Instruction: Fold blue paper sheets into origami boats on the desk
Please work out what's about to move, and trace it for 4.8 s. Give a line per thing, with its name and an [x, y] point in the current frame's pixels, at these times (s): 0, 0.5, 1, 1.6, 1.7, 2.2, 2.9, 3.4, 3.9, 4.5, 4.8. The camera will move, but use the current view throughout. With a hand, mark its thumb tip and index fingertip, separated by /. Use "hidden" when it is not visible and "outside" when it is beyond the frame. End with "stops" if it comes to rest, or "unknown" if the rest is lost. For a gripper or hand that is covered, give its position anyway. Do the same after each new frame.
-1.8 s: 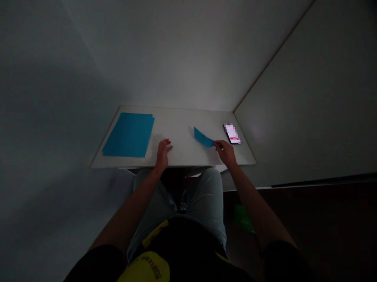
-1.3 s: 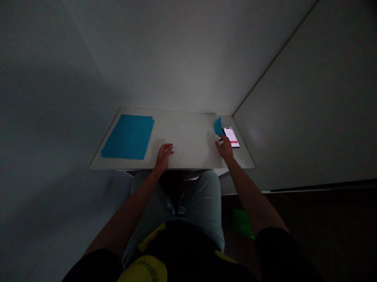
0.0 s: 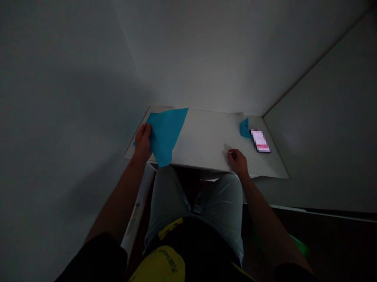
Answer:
blue paper sheet: [166, 134] [201, 152] [204, 155] [205, 153] [205, 152] [203, 150] [204, 151] [205, 155] [203, 149] [202, 147] [209, 151]
left hand: [149, 124]/[150, 125] [183, 158]/[179, 150] [183, 159]/[179, 155] [190, 166]/[183, 159] [197, 170]/[194, 162] [201, 157]/[203, 148] [198, 153]/[195, 142] [198, 156]/[199, 148] [199, 159]/[200, 153] [198, 157]/[199, 156] [196, 149]/[194, 147]
right hand: [228, 153]/[228, 151] [229, 152]/[230, 149] [213, 179]/[214, 159] [218, 158]/[218, 160] [216, 157]/[219, 153] [210, 155]/[208, 146] [210, 153]/[210, 144] [210, 171]/[212, 158] [209, 160]/[211, 155] [212, 161]/[211, 159] [218, 151]/[216, 152]

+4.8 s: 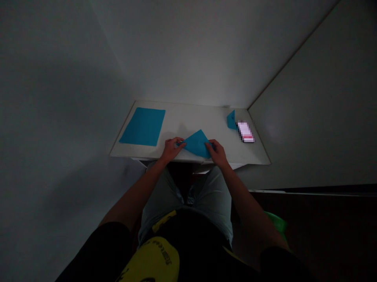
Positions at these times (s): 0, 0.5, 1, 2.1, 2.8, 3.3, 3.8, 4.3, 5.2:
blue paper sheet: [198, 144] [197, 153] [193, 156] [193, 151] [193, 151] [196, 151] [196, 154] [195, 151] [194, 148]
left hand: [185, 143]/[184, 141] [193, 147]/[193, 137] [194, 154]/[197, 147] [193, 157]/[194, 147] [196, 163]/[194, 146] [195, 161]/[193, 148] [190, 152]/[193, 146] [190, 154]/[193, 152] [182, 142]/[179, 143]
right hand: [206, 143]/[205, 145] [209, 148]/[207, 143] [199, 159]/[196, 151] [196, 155]/[194, 145] [190, 152]/[191, 142] [201, 162]/[200, 153] [204, 152]/[202, 146] [193, 167]/[193, 151] [207, 147]/[208, 148]

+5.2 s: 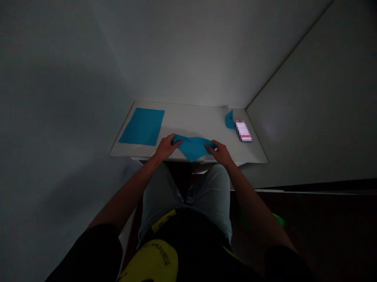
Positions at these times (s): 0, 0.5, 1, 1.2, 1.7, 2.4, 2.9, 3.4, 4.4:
blue paper sheet: [193, 147] [189, 153] [190, 156] [189, 157] [191, 153] [192, 152] [188, 150] [191, 150] [193, 144]
left hand: [182, 142]/[178, 142] [179, 153]/[180, 148] [175, 157]/[179, 154] [174, 157]/[177, 156] [177, 153]/[176, 144] [176, 152]/[182, 149] [182, 159]/[183, 149] [179, 150]/[178, 148] [180, 151]/[184, 148]
right hand: [205, 146]/[207, 148] [204, 154]/[199, 152] [204, 159]/[202, 155] [203, 156]/[201, 156] [203, 148]/[201, 142] [206, 151]/[204, 149] [188, 158]/[188, 145] [205, 155]/[204, 154] [201, 151]/[202, 146]

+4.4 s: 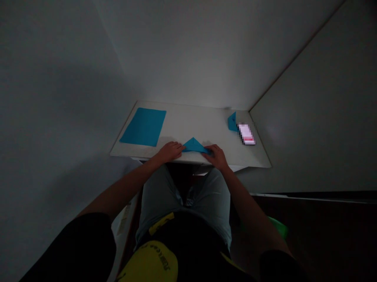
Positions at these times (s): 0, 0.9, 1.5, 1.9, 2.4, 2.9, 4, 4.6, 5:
left hand: [180, 152]/[185, 149] [187, 145]/[188, 139] [185, 142]/[189, 139] [182, 143]/[186, 139] [185, 152]/[186, 150] [187, 148]/[191, 144] [186, 145]/[188, 144] [187, 157]/[191, 150] [195, 162]/[198, 157]
right hand: [202, 153]/[204, 148] [200, 142]/[200, 137] [192, 142]/[192, 132] [201, 144]/[197, 137] [199, 155]/[198, 150] [199, 149]/[195, 143] [204, 146]/[202, 145] [194, 160]/[193, 149] [204, 157]/[201, 150]

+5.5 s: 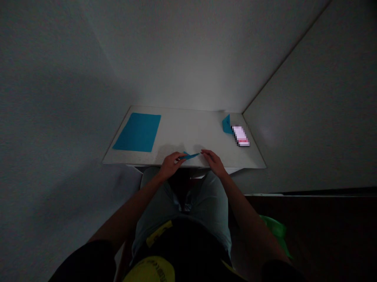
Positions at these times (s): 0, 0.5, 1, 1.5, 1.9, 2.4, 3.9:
blue paper sheet: [190, 157] [190, 149] [190, 151] [190, 151] [190, 152] [190, 150] [188, 149]
left hand: [185, 159]/[186, 156] [186, 146]/[186, 145] [186, 146]/[187, 145] [186, 146]/[187, 146] [186, 146]/[187, 146] [189, 156]/[188, 144] [186, 143]/[186, 145]
right hand: [204, 154]/[201, 151] [195, 151]/[192, 150] [193, 153]/[191, 150] [193, 153]/[191, 151] [194, 153]/[192, 152] [189, 150]/[190, 147] [193, 144]/[194, 147]

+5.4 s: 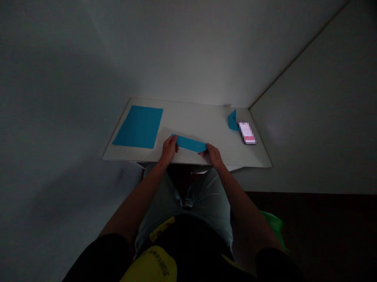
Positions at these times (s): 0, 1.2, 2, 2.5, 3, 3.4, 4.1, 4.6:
blue paper sheet: [191, 144] [209, 132] [230, 124] stops
blue paper sheet: [139, 126] [139, 126] [140, 125] [168, 144] [192, 152] [191, 151] [191, 144] [191, 144]
left hand: [178, 135]/[176, 143] [172, 133]/[175, 134] [156, 141]/[151, 136] [169, 169]/[175, 161] [185, 178]/[186, 159] [172, 161]/[179, 155] [186, 150]/[185, 140] [186, 149]/[184, 137]
right hand: [207, 142]/[202, 155] [215, 145]/[211, 142] [216, 143]/[216, 140] [206, 152]/[205, 147] [206, 164]/[199, 155] [205, 163]/[199, 158] [203, 150]/[201, 140] [200, 146]/[200, 137]

